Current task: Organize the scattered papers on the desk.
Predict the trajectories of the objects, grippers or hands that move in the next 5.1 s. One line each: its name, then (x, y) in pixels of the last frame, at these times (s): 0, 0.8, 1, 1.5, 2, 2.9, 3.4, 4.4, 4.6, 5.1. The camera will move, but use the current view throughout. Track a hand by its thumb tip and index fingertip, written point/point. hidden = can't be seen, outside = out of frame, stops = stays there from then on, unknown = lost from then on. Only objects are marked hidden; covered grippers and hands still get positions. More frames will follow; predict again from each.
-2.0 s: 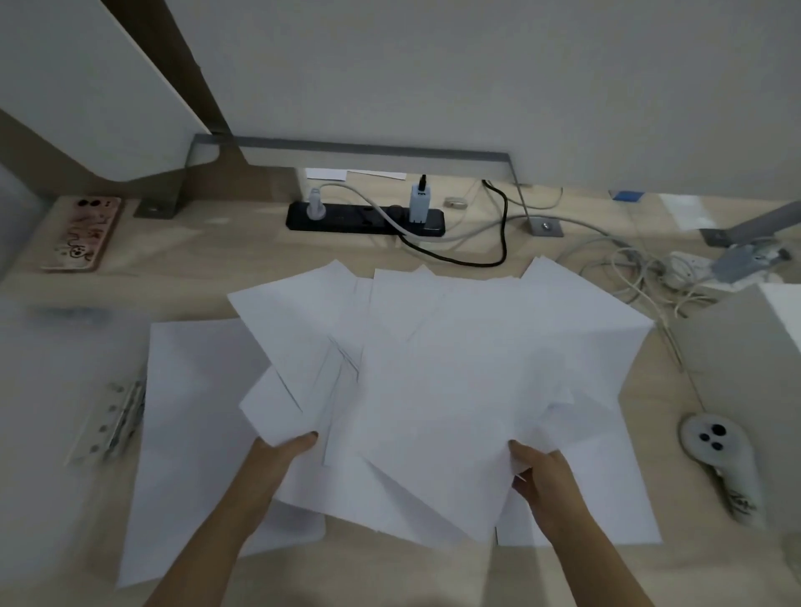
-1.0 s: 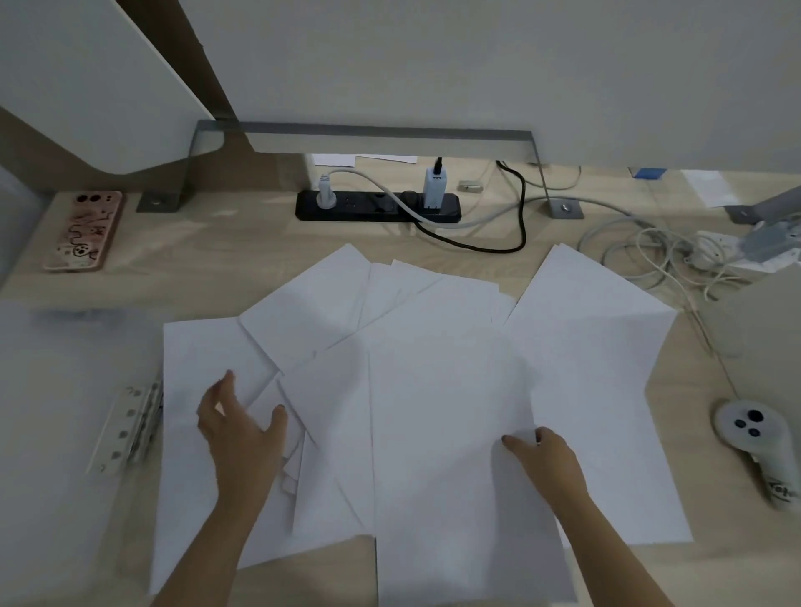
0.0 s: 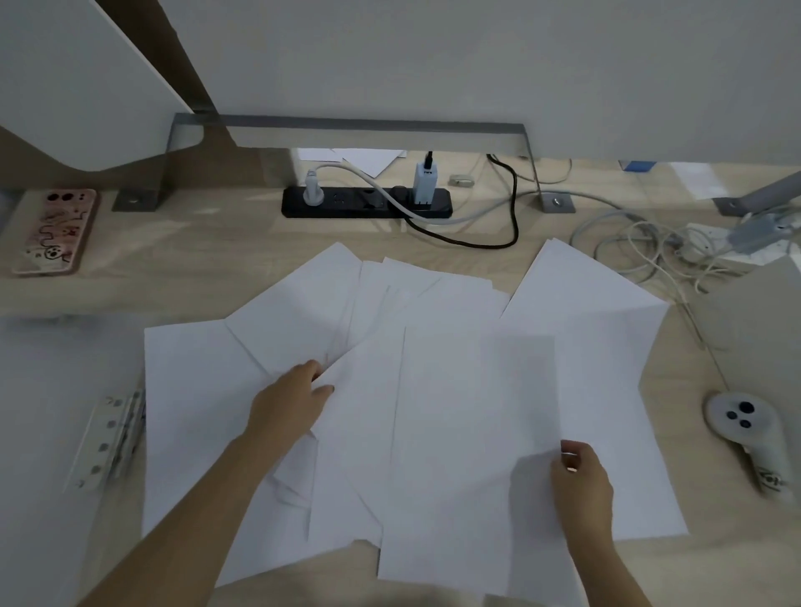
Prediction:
stack of white paper: (457, 451) (449, 427) (461, 424) (411, 448) (433, 462) (411, 399) (421, 406) (302, 406) (334, 430) (345, 430)
left hand: (328, 378)/(320, 377) (367, 385)/(345, 349) (357, 378)/(342, 367) (327, 432)/(338, 406) (370, 432)/(355, 413) (366, 375)/(346, 369) (385, 416)/(372, 396) (254, 419)/(239, 394) (283, 433)/(281, 425) (297, 454)/(295, 441)
right hand: (562, 462)/(555, 445) (550, 427)/(542, 427) (587, 442)/(579, 439) (520, 508)/(542, 493) (502, 486)/(502, 471) (500, 406)/(507, 408) (461, 407)/(454, 394) (461, 349)/(455, 342) (485, 338)/(478, 354) (579, 303)/(574, 302)

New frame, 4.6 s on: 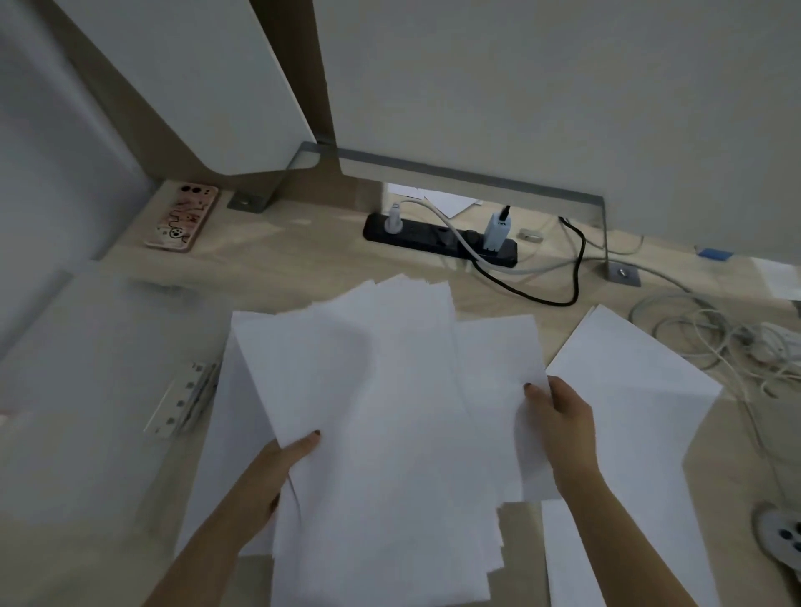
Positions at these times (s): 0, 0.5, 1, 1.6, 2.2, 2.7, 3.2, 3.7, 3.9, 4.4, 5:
stack of white paper: (376, 438) (382, 441) (393, 446) (366, 381) (411, 348) (382, 369) (392, 363) (402, 357) (389, 362) (396, 358) (352, 334)
left hand: (334, 428)/(329, 421) (338, 452)/(336, 440) (342, 420)/(344, 429) (304, 423)/(314, 388) (326, 368)/(332, 341) (306, 365)/(298, 321) (318, 395)/(321, 353) (324, 418)/(322, 370) (309, 368)/(292, 319) (313, 364)/(302, 309) (297, 361)/(292, 337)
right hand: (533, 387)/(523, 400) (635, 373)/(631, 371) (445, 510)/(443, 513) (473, 413)/(478, 375) (481, 378)/(487, 325) (470, 376)/(465, 346) (444, 398)/(443, 370) (480, 405)/(470, 384) (483, 389)/(470, 362) (467, 376)/(453, 346) (488, 448)/(480, 446)

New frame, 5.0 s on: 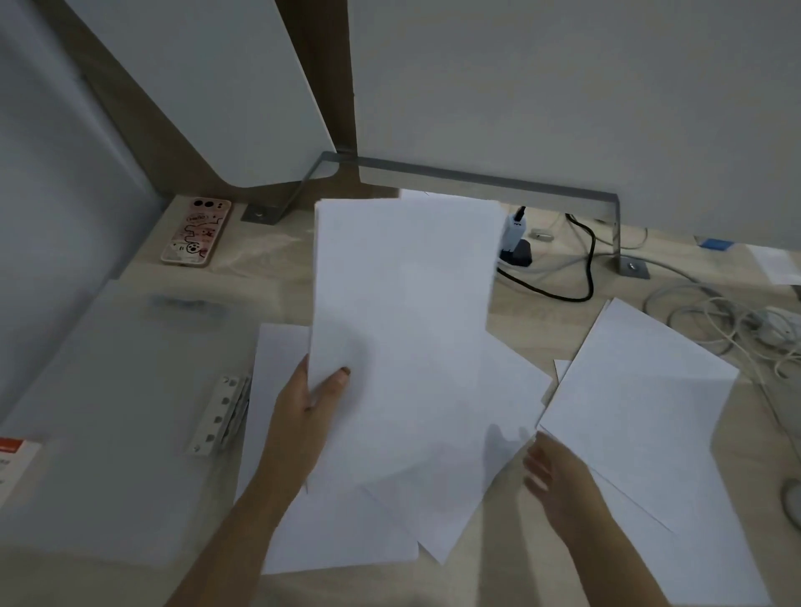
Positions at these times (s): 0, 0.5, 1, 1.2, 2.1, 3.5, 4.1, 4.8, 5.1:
stack of white paper: (400, 338) (378, 433) (347, 436) (337, 448) (287, 536) (346, 461) (399, 459) (369, 448) (369, 448)
few loose white sheets: (476, 444) (484, 386) (535, 338) (568, 310) (350, 431) hidden hidden hidden hidden
bunch of white sheets: (651, 444) (651, 444) (651, 444) (651, 444) (651, 444) (651, 444) (651, 444) (671, 441) (667, 459)
left hand: (348, 368)/(341, 345) (324, 427)/(317, 408) (302, 438)/(286, 415) (278, 453)/(271, 428) (253, 387)/(263, 374) (286, 456)/(261, 429) (340, 437)/(323, 404) (566, 418)/(541, 400) (569, 448)/(542, 427)
right hand: (531, 444)/(524, 442) (483, 454)/(475, 455) (564, 392)/(568, 378) (587, 373)/(594, 353) (451, 444)/(432, 461) (412, 428)/(421, 418) (532, 440)/(531, 419) (706, 473)/(698, 463) (702, 468)/(701, 465)

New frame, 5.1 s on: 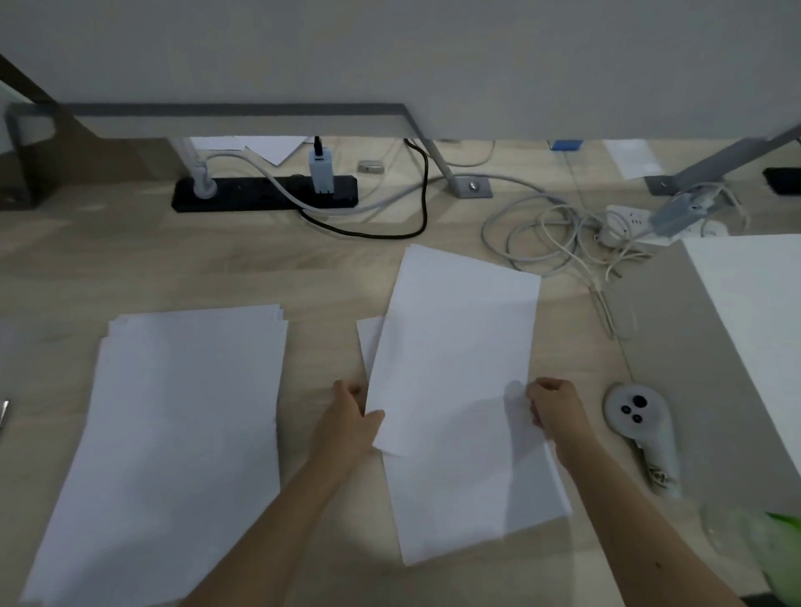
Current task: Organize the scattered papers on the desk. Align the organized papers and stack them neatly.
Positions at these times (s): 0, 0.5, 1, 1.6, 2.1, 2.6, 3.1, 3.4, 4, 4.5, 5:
stack of white paper: (175, 451) (175, 451) (175, 451) (175, 451) (175, 451) (175, 451) (204, 440) (201, 443) (181, 450) (196, 430) (194, 432)
bunch of white sheets: (457, 400) (434, 443) (429, 435) (419, 229) (364, 298) (103, 414) hidden hidden hidden hidden hidden
left hand: (381, 403)/(360, 386) (368, 442)/(351, 429) (359, 400)/(356, 390) (309, 283)/(303, 241) (335, 312)/(322, 282) (145, 358)/(146, 342) (95, 465)/(102, 443) (86, 518)/(102, 480) outside/(43, 506) (66, 598)/(72, 497) (69, 511)/(71, 478)
right hand: (530, 391)/(530, 388) (492, 396)/(502, 395) (472, 411)/(468, 396) (498, 299)/(485, 264) (462, 310)/(448, 293) (315, 371)/(311, 363) (286, 435)/(304, 417) (257, 507)/(258, 496) outside/(237, 471) (218, 576)/(251, 482) (249, 475)/(294, 435)

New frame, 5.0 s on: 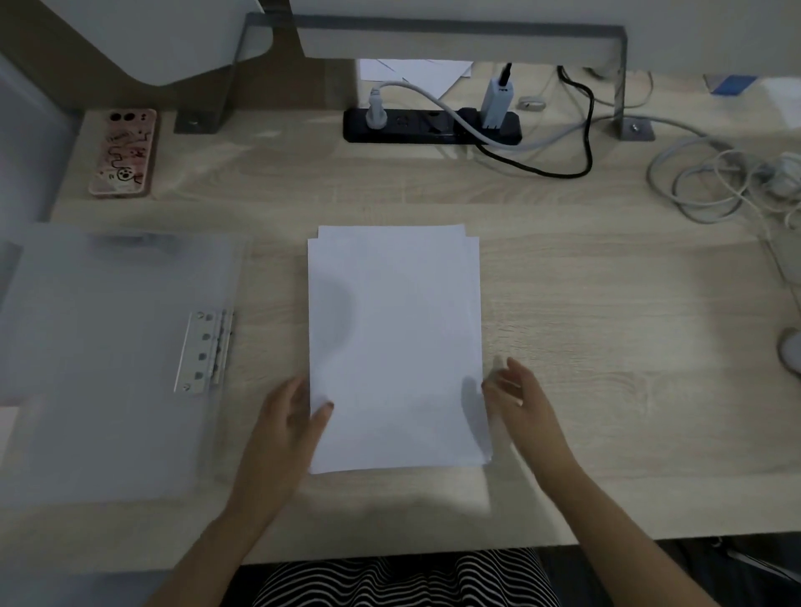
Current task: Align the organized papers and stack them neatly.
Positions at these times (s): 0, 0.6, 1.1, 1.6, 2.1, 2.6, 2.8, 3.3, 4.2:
stack of white paper: (396, 348) (394, 352) (465, 210) (474, 250) (478, 233) (494, 221) (505, 247) (483, 247) (481, 230)
left hand: (330, 401)/(313, 376) (350, 342)/(336, 347) (383, 275)/(377, 247) (373, 237)/(359, 194) (358, 160)/(373, 149) (414, 203)/(388, 165) (413, 227)/(384, 178) (397, 241)/(389, 203) (352, 149)/(370, 150)
right hand: (481, 382)/(502, 353) (446, 355)/(443, 342) (538, 292)/(520, 262) (578, 261)/(568, 214) (667, 168)/(643, 200) (634, 198)/(596, 177) (600, 233)/(606, 209) (557, 257)/(553, 230) (655, 156)/(621, 191)

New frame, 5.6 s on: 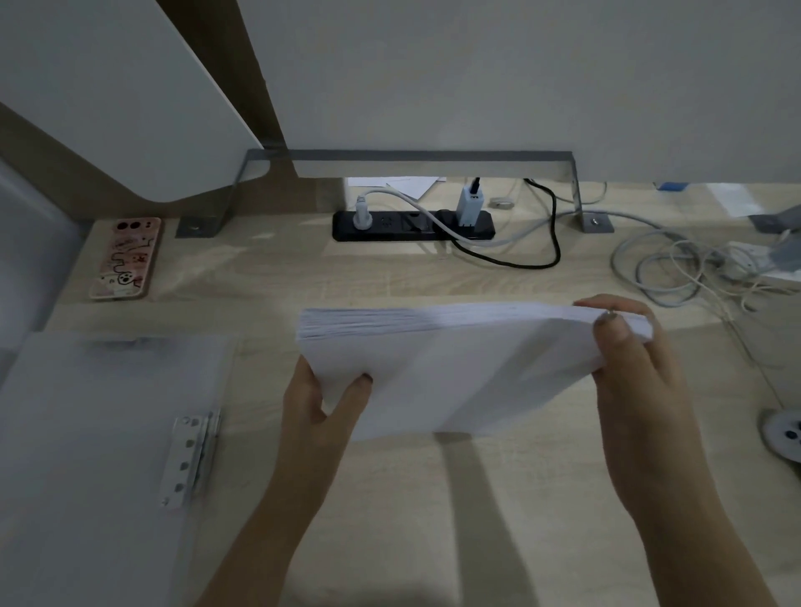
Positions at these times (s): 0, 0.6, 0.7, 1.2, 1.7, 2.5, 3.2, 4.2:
stack of white paper: (457, 365) (454, 369) (461, 371) (465, 375) (453, 356) (466, 386) (468, 385) (424, 439)
left hand: (373, 381)/(361, 339) (359, 357)/(352, 332) (384, 319)/(367, 287) (520, 331)/(529, 268) (483, 277)/(480, 268) (358, 399)/(361, 373) (363, 386)/(355, 380) (360, 423)/(356, 405)
right hand: (588, 326)/(568, 319) (563, 346)/(544, 331) (554, 368)/(535, 346) (533, 378)/(514, 350) (520, 380)/(516, 358) (563, 406)/(551, 381) (565, 384)/(545, 377) (498, 489)/(490, 465)

